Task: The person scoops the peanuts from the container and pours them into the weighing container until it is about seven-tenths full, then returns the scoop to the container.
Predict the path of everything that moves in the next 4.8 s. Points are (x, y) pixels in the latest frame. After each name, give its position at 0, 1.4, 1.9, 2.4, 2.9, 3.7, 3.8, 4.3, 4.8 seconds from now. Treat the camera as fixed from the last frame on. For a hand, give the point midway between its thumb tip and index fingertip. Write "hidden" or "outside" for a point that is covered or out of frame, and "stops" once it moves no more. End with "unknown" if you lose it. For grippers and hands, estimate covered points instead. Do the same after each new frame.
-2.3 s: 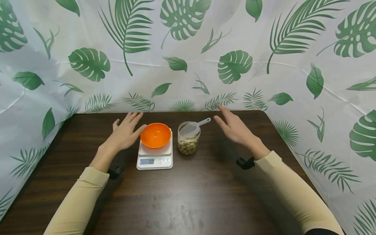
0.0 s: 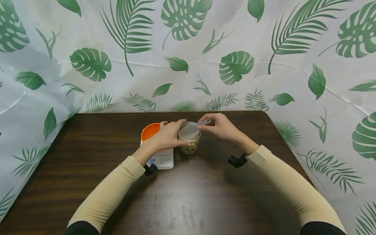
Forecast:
translucent plastic scoop: (193, 129) (199, 122) (200, 123) (193, 126) (190, 127) (190, 127) (189, 127) (194, 126) (193, 130)
right hand: (205, 126) (210, 117) (208, 119) (200, 125) (197, 126) (197, 123) (197, 123) (198, 121) (196, 126)

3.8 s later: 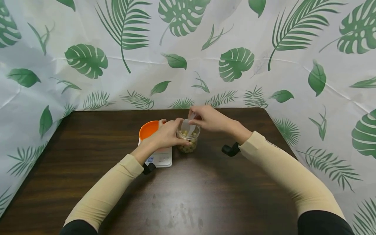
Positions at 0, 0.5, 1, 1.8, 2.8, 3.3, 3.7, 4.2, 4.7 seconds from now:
translucent plastic scoop: (188, 125) (193, 124) (192, 128) (191, 129) (190, 132) (189, 133) (187, 132) (186, 130) (187, 125)
right hand: (195, 121) (197, 119) (194, 124) (194, 126) (193, 129) (192, 128) (191, 126) (193, 125) (194, 120)

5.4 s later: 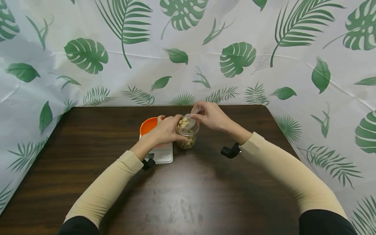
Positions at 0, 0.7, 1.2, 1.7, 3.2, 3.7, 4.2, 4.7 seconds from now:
translucent plastic scoop: (189, 121) (189, 121) (191, 121) (194, 120) (196, 119) stops
scoopful of peanuts: (184, 123) (184, 124) (185, 123) (186, 122) (188, 119) (189, 118) stops
right hand: (197, 116) (199, 117) (204, 116) (209, 115) (213, 116) stops

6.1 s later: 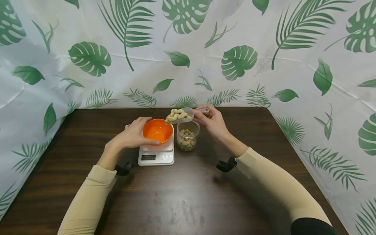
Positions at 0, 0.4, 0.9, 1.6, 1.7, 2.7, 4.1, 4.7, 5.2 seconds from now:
translucent plastic scoop: (184, 116) (178, 117) (176, 119) (183, 115) (185, 115) (195, 119) (191, 128) (188, 128) (186, 126)
scoopful of peanuts: (177, 116) (170, 118) (158, 134) stops
left hand: (162, 130) (162, 132) (162, 131) (161, 131) (161, 131) (182, 127) (192, 131) stops
right hand: (202, 112) (196, 112) (191, 114) (199, 110) (201, 109) (207, 112) (195, 125) (192, 125) (194, 120)

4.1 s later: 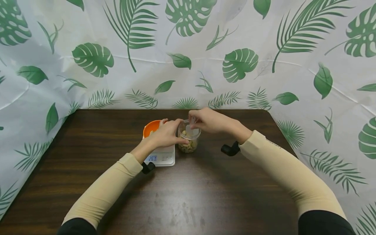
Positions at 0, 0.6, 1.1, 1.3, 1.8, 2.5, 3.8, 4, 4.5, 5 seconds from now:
translucent plastic scoop: (192, 129) (189, 129) (188, 127) (188, 126) (191, 124) (194, 123) (197, 122) (198, 121) (195, 117) (189, 117)
scoopful of peanuts: hidden hidden (182, 130) (182, 129) (184, 126) (185, 125) (187, 122) (188, 121) (184, 118) (178, 119)
left hand: (193, 132) (194, 132) (192, 131) (192, 131) (192, 132) (192, 132) (192, 131) (191, 129) (184, 127) (172, 129)
right hand: (196, 126) (193, 126) (195, 121) (197, 121) (204, 119) (209, 119) (215, 119) (216, 118) (214, 115) (208, 114)

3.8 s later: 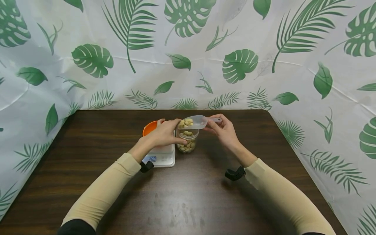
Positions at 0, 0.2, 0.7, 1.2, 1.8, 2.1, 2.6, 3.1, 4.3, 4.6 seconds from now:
translucent plastic scoop: (197, 122) (198, 121) (194, 117) (189, 118) (184, 119) (180, 120) (180, 118) (186, 115) (195, 119) (194, 120)
scoopful of peanuts: (186, 123) (187, 122) (184, 119) (178, 119) (172, 122) (170, 124) (162, 129) (163, 132) (163, 132) hidden
left hand: (191, 132) (191, 130) (183, 128) (171, 129) (164, 132) (163, 132) (164, 133) (163, 132) (182, 128) (186, 129)
right hand: (215, 119) (216, 119) (214, 115) (207, 114) (200, 116) (196, 117) (196, 114) (203, 111) (210, 113) (207, 113)

